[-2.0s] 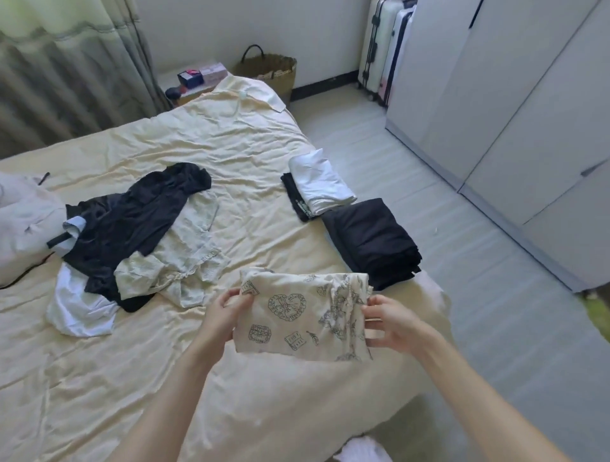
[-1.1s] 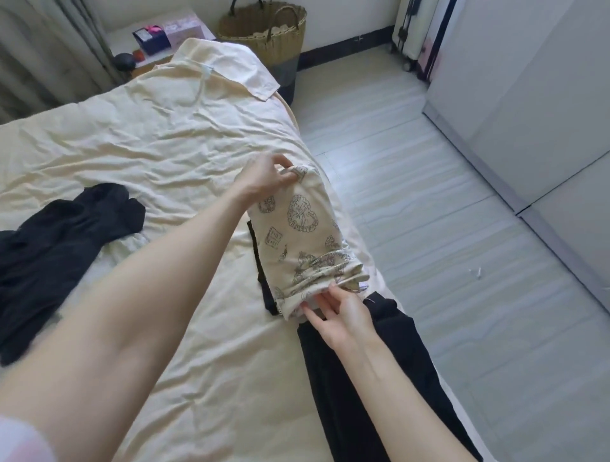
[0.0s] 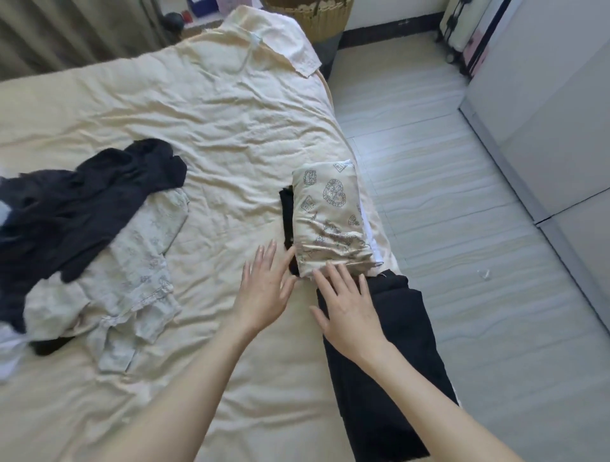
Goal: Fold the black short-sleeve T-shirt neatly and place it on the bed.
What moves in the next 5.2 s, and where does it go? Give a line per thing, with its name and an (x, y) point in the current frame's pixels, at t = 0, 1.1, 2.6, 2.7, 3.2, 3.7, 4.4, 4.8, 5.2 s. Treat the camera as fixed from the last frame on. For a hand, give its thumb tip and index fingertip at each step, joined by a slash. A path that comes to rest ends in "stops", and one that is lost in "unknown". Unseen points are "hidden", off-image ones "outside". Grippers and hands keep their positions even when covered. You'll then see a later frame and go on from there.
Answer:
black short-sleeve T-shirt: (100, 200) (100, 200) (85, 298) (56, 293) outside outside outside outside outside
left hand: (292, 274)/(290, 243) (74, 396)/(44, 362) outside outside unknown
right hand: (311, 302)/(314, 263) (88, 321)/(80, 298) outside outside unknown

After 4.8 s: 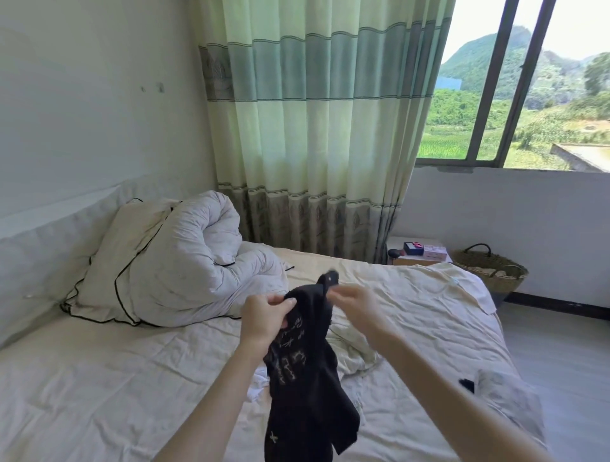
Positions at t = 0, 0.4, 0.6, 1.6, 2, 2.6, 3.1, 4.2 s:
black short-sleeve T-shirt: (305, 376) (296, 362) (300, 360) (332, 344) (305, 380) (303, 379) (332, 399) (294, 392)
left hand: (294, 299)/(293, 301) (282, 289)/(282, 287) (253, 305)/(252, 305) (320, 326)/(319, 323) (316, 308)/(314, 307) (275, 279)/(274, 279) (322, 330)/(320, 320) (230, 346)/(227, 348)
right hand: (329, 296)/(329, 303) (333, 356)/(337, 365) (344, 311)/(349, 320) (356, 252)/(352, 251) (320, 358)/(327, 347) (324, 346)/(315, 345) (322, 311)/(319, 317) (338, 335)/(348, 344)

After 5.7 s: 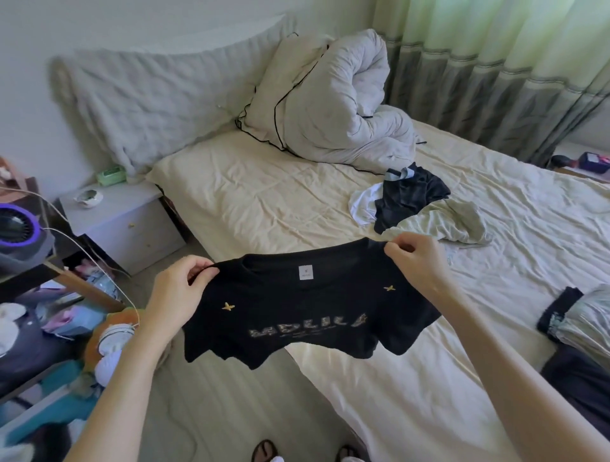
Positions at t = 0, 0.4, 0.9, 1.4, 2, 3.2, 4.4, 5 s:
black short-sleeve T-shirt: (310, 310) (256, 286) (276, 210) (289, 207) (290, 220) (285, 214) (287, 227) (293, 221)
left hand: (214, 267)/(216, 269) (190, 232)/(191, 234) (233, 166)/(233, 169) (261, 163)/(259, 165) (257, 190)/(256, 187) (240, 191)/(240, 193) (284, 213)/(287, 205) (292, 215)/(293, 204)
right hand: (389, 246)/(389, 259) (341, 227)/(339, 236) (327, 162)/(328, 169) (322, 164)/(322, 168) (304, 194)/(308, 190) (252, 213)/(249, 207) (318, 214)/(325, 211) (340, 206)/(339, 204)

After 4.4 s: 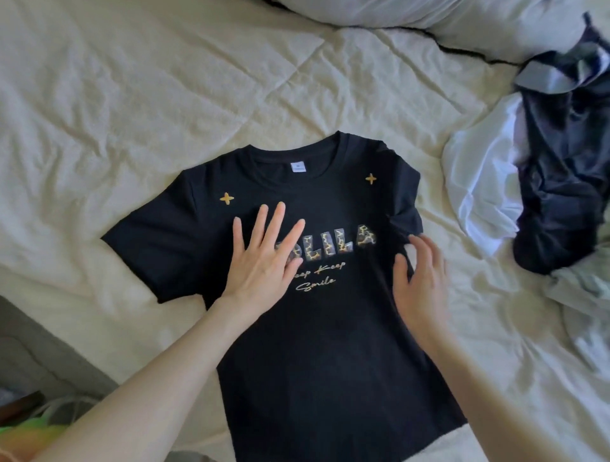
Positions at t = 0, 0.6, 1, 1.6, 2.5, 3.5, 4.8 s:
black short-sleeve T-shirt: (319, 310) (335, 294) (334, 301) (344, 297) (336, 298) (330, 307) (309, 305)
left hand: (296, 259)/(296, 222) (319, 256)/(311, 216) (315, 249)/(316, 217) (383, 145)/(379, 178) (380, 165)/(378, 157) (312, 266)/(316, 232) (229, 208)/(228, 204)
right hand: (399, 257)/(411, 239) (452, 222)/(454, 218) (421, 232)/(428, 233) (430, 213)/(419, 184) (404, 243)/(408, 239) (371, 276)/(380, 245) (262, 266)/(255, 258)

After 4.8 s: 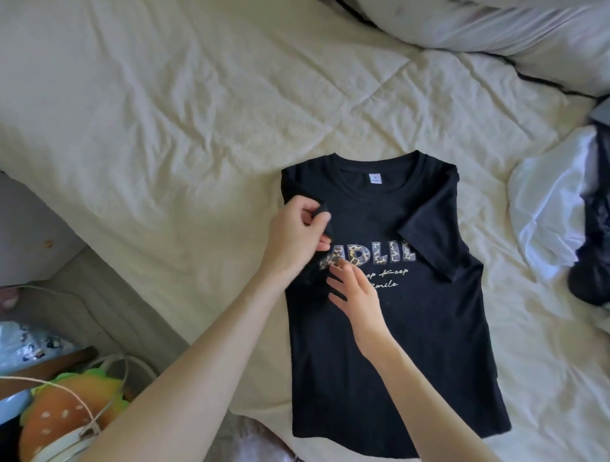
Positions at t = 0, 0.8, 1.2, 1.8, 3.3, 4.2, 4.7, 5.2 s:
black short-sleeve T-shirt: (386, 305) (389, 306) (384, 302) (386, 309) outside (456, 427) (413, 342) (396, 325)
left hand: (325, 211)/(324, 207) (290, 268)/(296, 266) (295, 281)/(288, 294) (303, 384)/(297, 408) outside (304, 459)/(307, 457) (288, 301)/(300, 296) (361, 410)/(347, 366)
right hand: (341, 265)/(333, 256) (330, 231)/(333, 214) (304, 232)/(299, 198) (416, 404)/(415, 371) outside (590, 378)/(590, 383) (534, 274)/(511, 270) (449, 379)/(446, 348)

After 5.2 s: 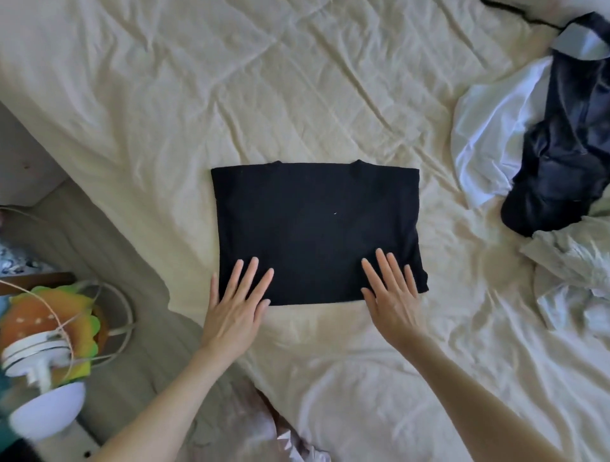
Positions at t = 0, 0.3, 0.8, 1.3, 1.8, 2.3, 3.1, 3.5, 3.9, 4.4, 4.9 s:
black short-sleeve T-shirt: (319, 233) (318, 232) (319, 234) (365, 247) (378, 231) (379, 235) (389, 328) (377, 303) (372, 296) (372, 294) (373, 300)
left hand: (268, 296)/(267, 265) (217, 285)/(202, 274) (232, 293)/(231, 299) (340, 244)/(334, 239) (347, 305)/(363, 282) (315, 297)/(348, 270) (340, 351)/(352, 344) (329, 270)/(321, 267) (341, 296)/(326, 265) (329, 287)/(320, 262) (327, 291)/(323, 276)
right hand: (368, 291)/(370, 263) (389, 282)/(399, 255) (320, 317)/(320, 284) (396, 283)/(388, 278) (422, 276)/(423, 269) (412, 286)/(420, 289) (454, 352)/(451, 343) (430, 283)/(435, 269) (379, 307)/(382, 272) (418, 284)/(433, 270) (413, 297)/(411, 294)

